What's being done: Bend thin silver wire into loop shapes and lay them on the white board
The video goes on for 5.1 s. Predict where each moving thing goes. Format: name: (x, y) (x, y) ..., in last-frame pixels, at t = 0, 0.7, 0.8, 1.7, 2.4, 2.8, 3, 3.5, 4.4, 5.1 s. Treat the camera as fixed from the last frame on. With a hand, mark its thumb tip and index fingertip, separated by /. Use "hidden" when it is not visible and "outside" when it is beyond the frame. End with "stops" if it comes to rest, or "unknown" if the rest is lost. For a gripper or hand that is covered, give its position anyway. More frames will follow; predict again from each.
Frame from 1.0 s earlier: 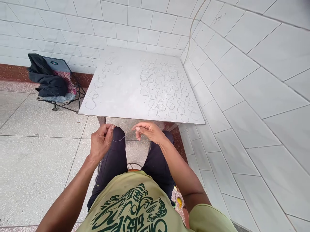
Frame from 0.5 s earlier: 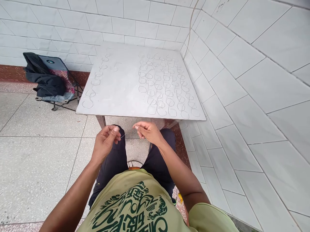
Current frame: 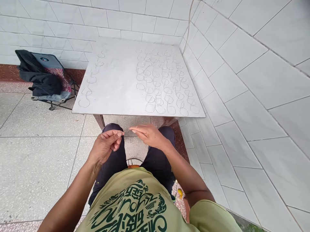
left hand: (123, 133)/(124, 134) (126, 133)/(126, 134) (126, 133)/(127, 134) (132, 139)/(132, 142) (134, 144)/(130, 150) (128, 136)/(130, 138) (126, 135)/(130, 137) (131, 136)/(132, 142) (127, 133)/(128, 133) (123, 132)/(125, 131)
right hand: (134, 132)/(128, 131) (138, 131)/(131, 127) (138, 130)/(131, 128) (137, 118)/(135, 126) (132, 134)/(133, 141) (135, 130)/(135, 137) (135, 130)/(136, 138) (136, 134)/(135, 141) (125, 140)/(125, 143) (134, 135)/(131, 134)

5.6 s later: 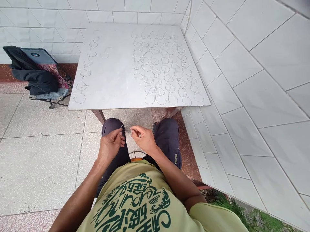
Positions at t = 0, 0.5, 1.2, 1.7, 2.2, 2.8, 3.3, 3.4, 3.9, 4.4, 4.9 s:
thin silver wire: (124, 128) (126, 129) (130, 136) (129, 140) (130, 140) (131, 137) (128, 131) (127, 131) (126, 129) (129, 135) (129, 132)
left hand: (122, 133)/(124, 130) (123, 134)/(124, 132) (130, 140)/(130, 144) (132, 142)/(131, 148) (134, 142)/(131, 148) (135, 143)/(132, 148) (128, 137)/(129, 141) (128, 136)/(129, 140) (127, 137)/(126, 133) (128, 139)/(133, 139) (127, 139)/(131, 143)
right hand: (133, 131)/(129, 131) (132, 133)/(128, 135) (135, 132)/(132, 128) (133, 135)/(132, 135) (132, 137)/(132, 137) (136, 133)/(134, 132) (135, 133)/(132, 133) (134, 135)/(131, 137) (133, 132)/(128, 132) (130, 136)/(133, 144) (132, 134)/(129, 134)

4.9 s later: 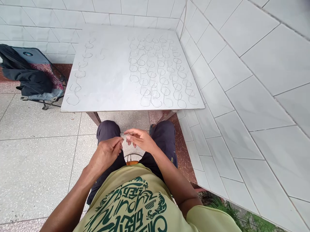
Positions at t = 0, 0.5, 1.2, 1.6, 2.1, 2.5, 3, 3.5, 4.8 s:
thin silver wire: (124, 135) (125, 139) (121, 130) (121, 128) (122, 127) (121, 131) (121, 132) (102, 110) (122, 123)
left hand: (121, 143)/(125, 147) (122, 143)/(123, 151) (117, 135)/(120, 135) (117, 134)/(118, 131) (118, 132)/(118, 132) (114, 135)/(117, 133) (115, 138)/(118, 133) (100, 106)/(103, 109) (114, 117)/(118, 119)
right hand: (126, 137)/(123, 138) (130, 133)/(125, 137) (125, 134)/(126, 141) (127, 130)/(128, 138) (127, 127)/(126, 132) (126, 129)/(121, 125) (130, 123)/(122, 127) (127, 136)/(126, 141) (133, 110)/(127, 110)

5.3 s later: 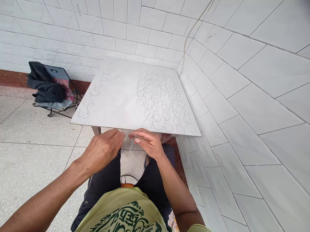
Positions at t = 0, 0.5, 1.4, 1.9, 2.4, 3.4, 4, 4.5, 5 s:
thin silver wire: (128, 143) (128, 146) (128, 147) (128, 150) (129, 149) (130, 144) (130, 137) (129, 140) (131, 135)
left hand: (120, 139)/(125, 140) (120, 143)/(128, 142) (123, 146)/(128, 144) (124, 147)/(127, 148) (124, 146)/(127, 147) (125, 144)/(126, 149) (120, 137)/(123, 139) (125, 144)/(127, 145) (130, 142)/(128, 143)
right hand: (136, 141)/(131, 135) (138, 141)/(132, 140) (141, 142)/(139, 140) (141, 145)/(139, 145) (140, 142)/(139, 140) (146, 136)/(143, 138) (137, 143)/(130, 142) (135, 142)/(131, 141) (136, 141)/(131, 139)

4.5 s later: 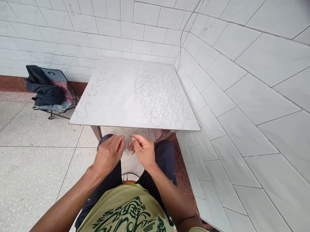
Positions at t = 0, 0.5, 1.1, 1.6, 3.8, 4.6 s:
thin silver wire: (127, 137) (128, 132) (121, 122) (120, 102) (131, 67) (131, 67)
left hand: (123, 142)/(125, 142) (127, 139)/(126, 140) (122, 128)/(121, 130) (119, 102)/(118, 101) (109, 68)/(105, 69) (115, 80)/(113, 79)
right hand: (132, 138)/(129, 139) (134, 137)/(129, 136) (137, 135)/(133, 137) (124, 158)/(127, 161) (129, 152)/(127, 155) (127, 155)/(125, 157)

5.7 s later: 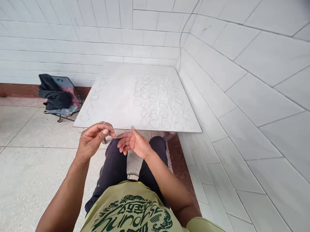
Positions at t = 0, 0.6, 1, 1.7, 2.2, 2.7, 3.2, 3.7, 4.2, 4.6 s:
thin silver wire: (107, 128) (121, 143) (115, 133) (127, 142) (128, 148) (125, 147) stops
left hand: (109, 132)/(111, 131) (119, 141)/(123, 139) (116, 138)/(120, 138) (123, 136)/(123, 138) (122, 140)/(124, 144) (120, 141)/(120, 145) (121, 141)/(122, 146) (119, 140)/(122, 145) (121, 140)/(121, 142) (121, 140)/(122, 141)
right hand: (132, 126)/(117, 139) (126, 140)/(127, 152) (125, 143)/(129, 154) (134, 139)/(131, 142) (135, 137)/(134, 141) (132, 137)/(131, 136) (130, 140)/(128, 141) (129, 139)/(129, 137) (127, 143)/(125, 144) (127, 144)/(124, 145)

